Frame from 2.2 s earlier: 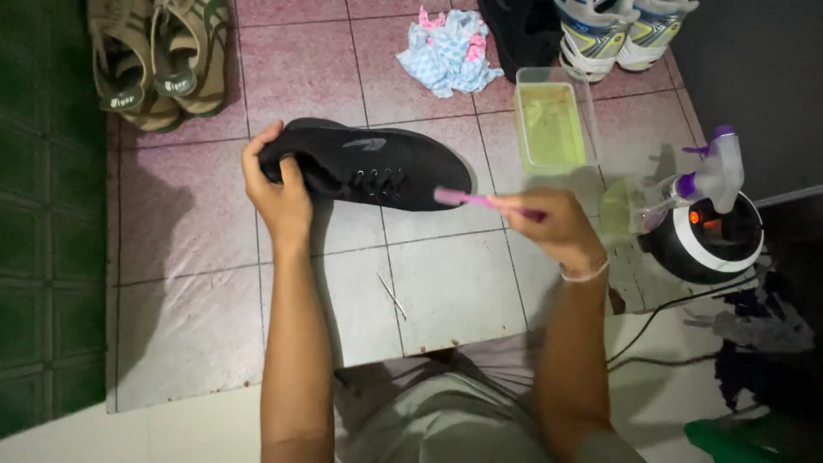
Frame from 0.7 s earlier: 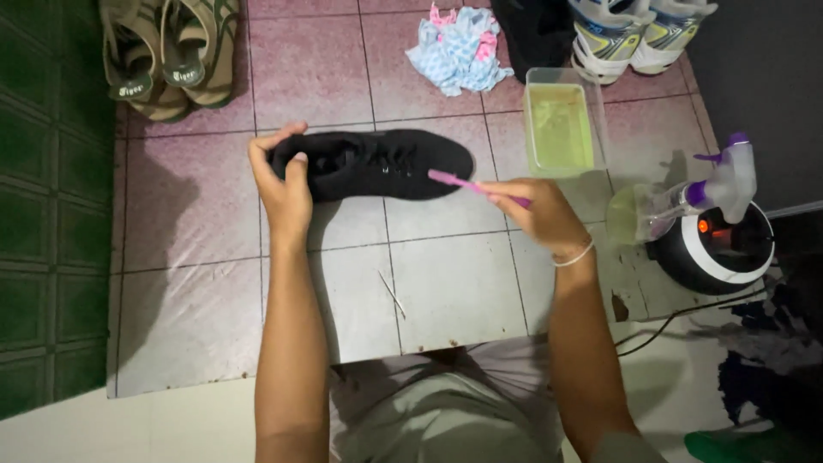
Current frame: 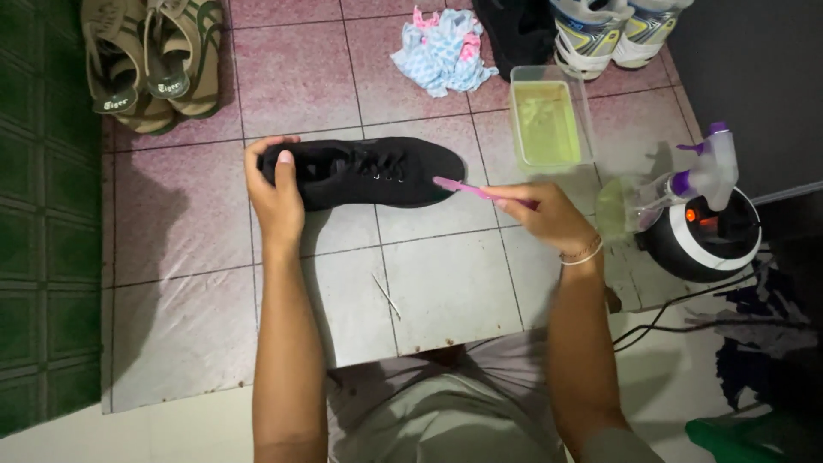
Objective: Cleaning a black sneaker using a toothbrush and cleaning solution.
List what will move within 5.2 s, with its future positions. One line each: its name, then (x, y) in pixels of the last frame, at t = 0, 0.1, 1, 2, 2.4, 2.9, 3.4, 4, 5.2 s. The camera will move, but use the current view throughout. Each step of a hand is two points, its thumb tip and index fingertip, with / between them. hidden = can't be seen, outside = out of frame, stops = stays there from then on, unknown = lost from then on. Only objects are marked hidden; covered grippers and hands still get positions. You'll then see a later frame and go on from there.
black lace-up sneaker: (363, 172) (364, 174) (377, 172) (399, 171) (393, 165) (394, 170) (390, 164) stops
pink toothbrush: (484, 193) (496, 176) (569, 134) (420, 185) (404, 203) (460, 158) (482, 151) (470, 156) (402, 214)
left hand: (288, 154)/(284, 142) (291, 156)/(285, 144) (323, 168)/(294, 136) (289, 145)/(320, 159) (278, 147)/(316, 173) (277, 151)/(314, 174) stops
right hand: (502, 203)/(488, 188) (511, 188)/(500, 175) (575, 166)/(573, 139) (450, 204)/(428, 182) (436, 218)/(413, 205) (485, 190)/(472, 163) (504, 180)/(493, 155) (492, 186)/(482, 162) (428, 228)/(410, 213)

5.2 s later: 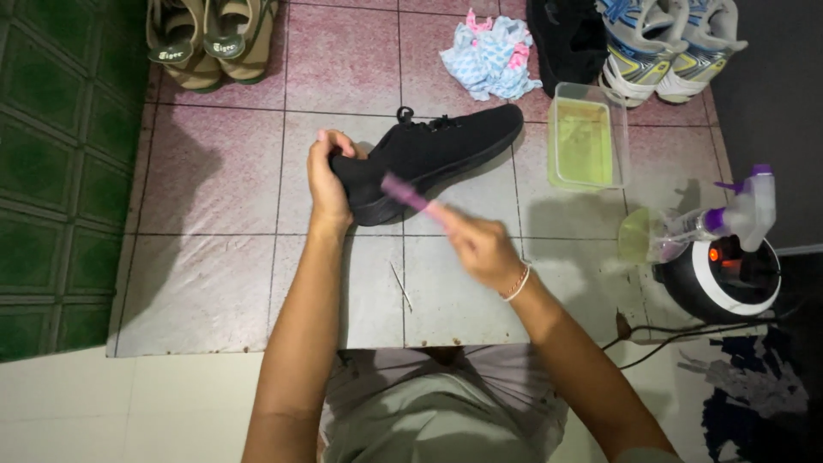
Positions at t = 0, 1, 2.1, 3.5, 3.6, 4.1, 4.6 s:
pink toothbrush: (428, 208) (449, 172) (510, 159) (428, 202) (411, 225) (459, 172) (452, 171)
left hand: (319, 130)/(346, 152) (322, 130)/(360, 155) (307, 127)/(338, 149) (321, 127)/(346, 146) (322, 128)/(345, 146) (326, 128)/(346, 147) (336, 136)/(355, 155)
right hand: (451, 226)/(436, 208) (472, 203)/(461, 176) (518, 185)/(517, 160) (451, 218)/(434, 198) (435, 236)/(417, 221) (476, 198)/(467, 174) (472, 197)/(459, 172)

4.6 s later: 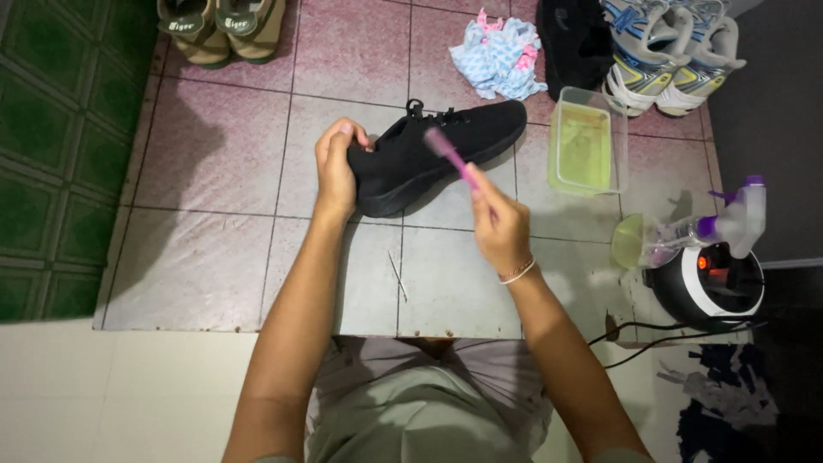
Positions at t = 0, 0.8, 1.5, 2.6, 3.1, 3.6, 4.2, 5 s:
pink toothbrush: (462, 167) (468, 177) (504, 157) (450, 189) (451, 176) (459, 165) (516, 155) (621, 176)
left hand: (349, 125)/(367, 145) (347, 124)/(361, 141) (339, 123)/(350, 139) (343, 118)/(356, 134) (346, 118)/(359, 134) (354, 120)/(366, 137) (342, 119)/(356, 137) (344, 123)/(355, 141)
right hand: (479, 194)/(469, 169) (487, 200)/(477, 180) (512, 183)/(513, 157) (468, 205)/(459, 185) (469, 199)/(461, 180) (479, 192)/(470, 169) (526, 186)/(527, 163) (607, 210)/(622, 177)

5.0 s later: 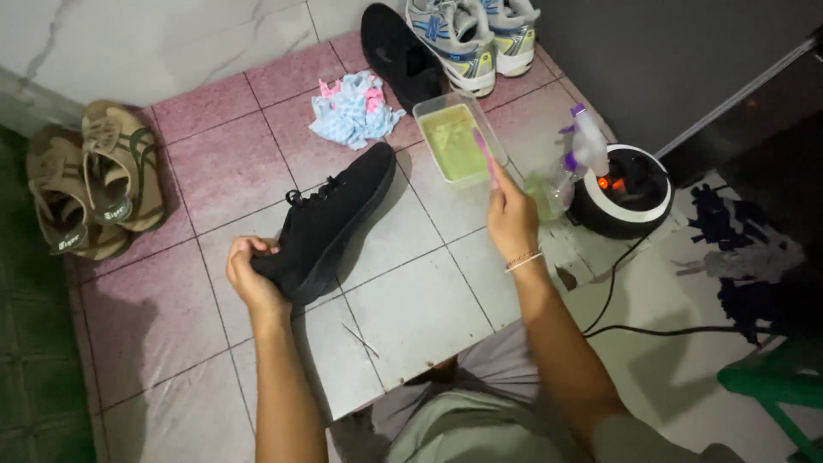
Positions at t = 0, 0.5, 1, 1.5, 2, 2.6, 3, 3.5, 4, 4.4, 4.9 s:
black lace-up sneaker: (328, 221) (329, 224) (324, 225) (329, 227) (334, 230) (346, 224) (336, 226) (335, 225) (329, 222) stops
pink toothbrush: (490, 162) (412, 182) (400, 187) (372, 234) (364, 233) (464, 162) (377, 210) (354, 225) (344, 255) (339, 256) (363, 210)
left hand: (240, 240)/(260, 249) (241, 243)/(258, 251) (239, 244)/(260, 251) (244, 247)/(266, 253) (251, 249)/(270, 255) (271, 246)/(289, 256) (261, 247)/(281, 255) (258, 243)/(281, 250) stops
right hand: (497, 193)/(491, 162) (432, 201)/(416, 176) (424, 211)/(405, 185) (398, 244)/(376, 230) (394, 239)/(371, 229) (473, 189)/(464, 165) (404, 225)/(376, 210) (385, 240)/(357, 225) (371, 257)/(343, 254) (367, 260)/(338, 256) (389, 229)/(365, 210)

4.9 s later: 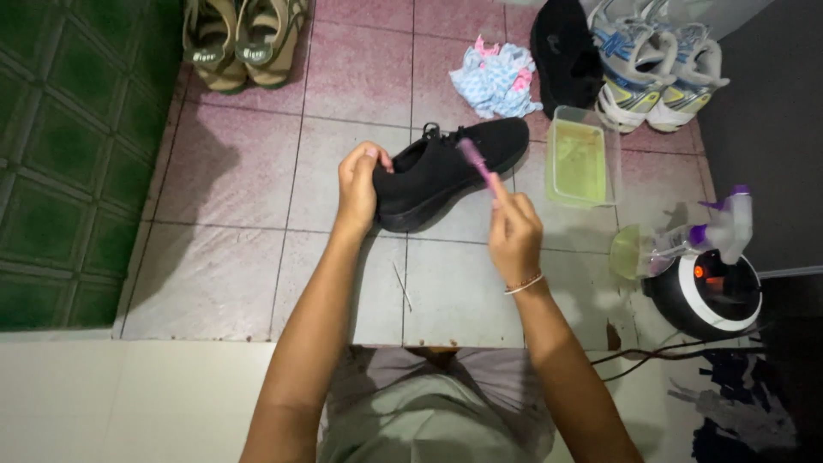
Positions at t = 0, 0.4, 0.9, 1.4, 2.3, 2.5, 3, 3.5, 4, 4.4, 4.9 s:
black lace-up sneaker: (447, 170) (450, 171) (463, 179) (466, 180) (464, 178) (463, 174) (471, 175) (467, 168) (458, 169) (459, 176) (441, 183)
pink toothbrush: (486, 175) (483, 180) (544, 166) (524, 176) (529, 174) (584, 156) (605, 172) (597, 169) (489, 186) (528, 171) (531, 172)
left hand: (375, 150)/(391, 168) (376, 151)/(390, 169) (399, 168)/(406, 185) (411, 180)/(415, 194) (414, 186)/(420, 193) (412, 182)/(418, 192) (414, 182)/(421, 194) (412, 182)/(418, 194) (414, 176)/(407, 203) (406, 180)/(399, 209) (358, 154)/(358, 189)
right hand: (498, 205)/(491, 176) (494, 207)/(489, 179) (548, 194)/(548, 164) (526, 202)/(523, 177) (533, 200)/(532, 171) (575, 190)/(586, 157) (589, 202)/(603, 170) (589, 205)/(597, 173) (503, 212)/(491, 186) (534, 200)/(530, 170) (539, 202)/(535, 172)

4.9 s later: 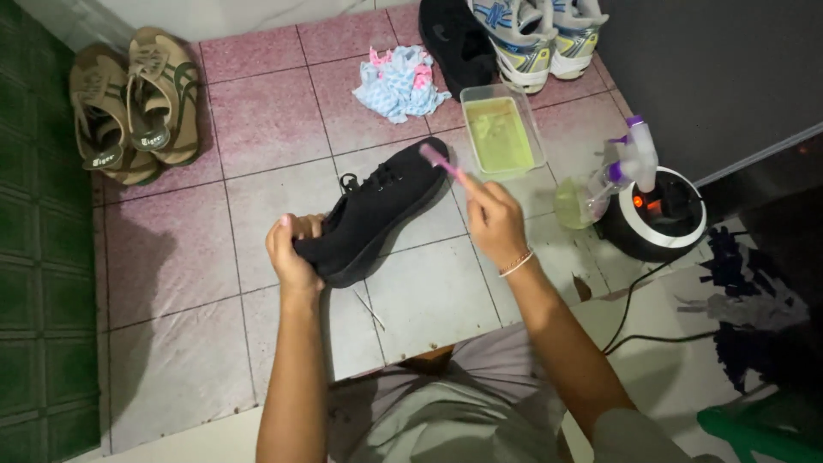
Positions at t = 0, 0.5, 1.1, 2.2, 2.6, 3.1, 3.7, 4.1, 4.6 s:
black lace-up sneaker: (374, 211) (363, 202) (362, 202) (373, 208) (373, 205) (385, 214) (385, 199) (384, 214) (398, 208)
pink toothbrush: (454, 172) (426, 200) (419, 206) (403, 220) (399, 227) (473, 176) (512, 153) (434, 193) (407, 236)
left hand: (282, 214)/(295, 245) (271, 208)/(287, 230) (271, 211)/(288, 225) (294, 218)/(311, 231) (291, 216)/(308, 229) (311, 231)/(324, 247) (368, 247)/(352, 240) (351, 237)/(333, 248) (340, 224)/(338, 226)
right hand: (472, 197)/(457, 172) (450, 213)/(427, 195) (439, 219)/(420, 202) (420, 230)/(401, 215) (416, 235)/(398, 226) (478, 189)/(473, 171) (515, 183)/(511, 158) (446, 210)/(434, 187) (429, 249)/(410, 235)

